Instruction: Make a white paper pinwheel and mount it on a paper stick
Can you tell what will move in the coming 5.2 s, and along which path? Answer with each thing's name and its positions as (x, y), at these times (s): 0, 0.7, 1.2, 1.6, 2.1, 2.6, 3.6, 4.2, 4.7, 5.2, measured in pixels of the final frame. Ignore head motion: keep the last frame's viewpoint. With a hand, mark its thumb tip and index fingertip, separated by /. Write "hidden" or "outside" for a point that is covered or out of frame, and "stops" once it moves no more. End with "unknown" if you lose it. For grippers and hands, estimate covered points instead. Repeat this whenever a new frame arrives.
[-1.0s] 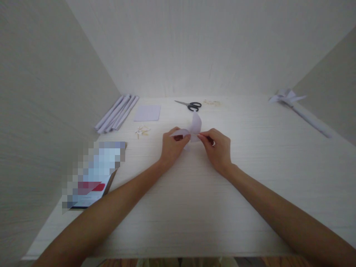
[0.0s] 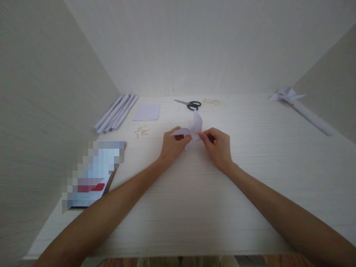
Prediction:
right hand: (200, 133)/(201, 139) (199, 136)/(199, 140) (198, 136)/(197, 140) (197, 135)/(199, 141) (197, 135)/(199, 143) (197, 138)/(197, 145) (196, 138)/(192, 141) stops

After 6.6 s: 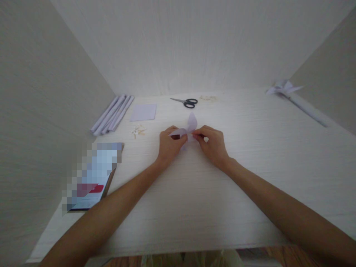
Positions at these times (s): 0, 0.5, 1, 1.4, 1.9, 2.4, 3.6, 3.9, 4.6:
folded white paper pinwheel head: (189, 131) (190, 131) (188, 130) (188, 130) (188, 129) (188, 130) (184, 126) stops
left hand: (185, 136)/(184, 137) (187, 136)/(186, 138) (186, 135)/(184, 137) (185, 134)/(184, 137) (186, 134)/(184, 136) (186, 133)/(183, 135) (184, 130)/(182, 130) stops

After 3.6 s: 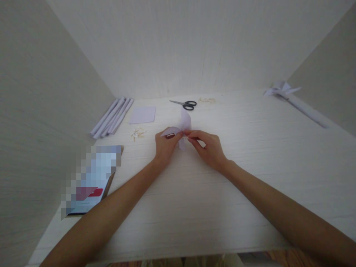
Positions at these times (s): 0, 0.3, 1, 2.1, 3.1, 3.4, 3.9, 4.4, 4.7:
left hand: (183, 132)/(181, 132) (183, 132)/(180, 133) (185, 133)/(181, 134) (184, 134)/(181, 136) (186, 136)/(183, 139) stops
right hand: (190, 139)/(186, 139) (191, 138)/(187, 138) (192, 137)/(188, 137) (196, 134)/(192, 135) (194, 135)/(190, 138) stops

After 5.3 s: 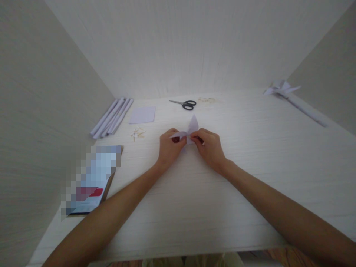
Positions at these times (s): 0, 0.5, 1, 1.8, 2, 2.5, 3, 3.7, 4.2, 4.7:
left hand: (185, 137)/(184, 141) (185, 137)/(183, 139) (183, 135)/(182, 137) (184, 135)/(182, 137) (184, 135)/(182, 137) (184, 135)/(183, 136) (184, 135)/(183, 136) (183, 134)/(182, 134) stops
right hand: (192, 137)/(190, 140) (190, 138)/(190, 140) (192, 137)/(185, 138) (190, 140)/(189, 137) (191, 140)/(190, 135) (191, 139)/(196, 135) (190, 140)/(192, 134) (193, 134)/(189, 133) (189, 138)/(191, 140) (192, 136)/(192, 140)

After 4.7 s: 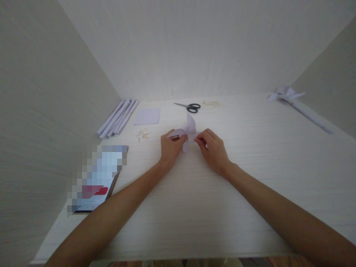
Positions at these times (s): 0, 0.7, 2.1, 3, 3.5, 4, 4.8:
left hand: (186, 135)/(185, 136) (188, 136)/(186, 141) (188, 137)/(187, 138) (189, 137)/(187, 141) (189, 138)/(189, 142) stops

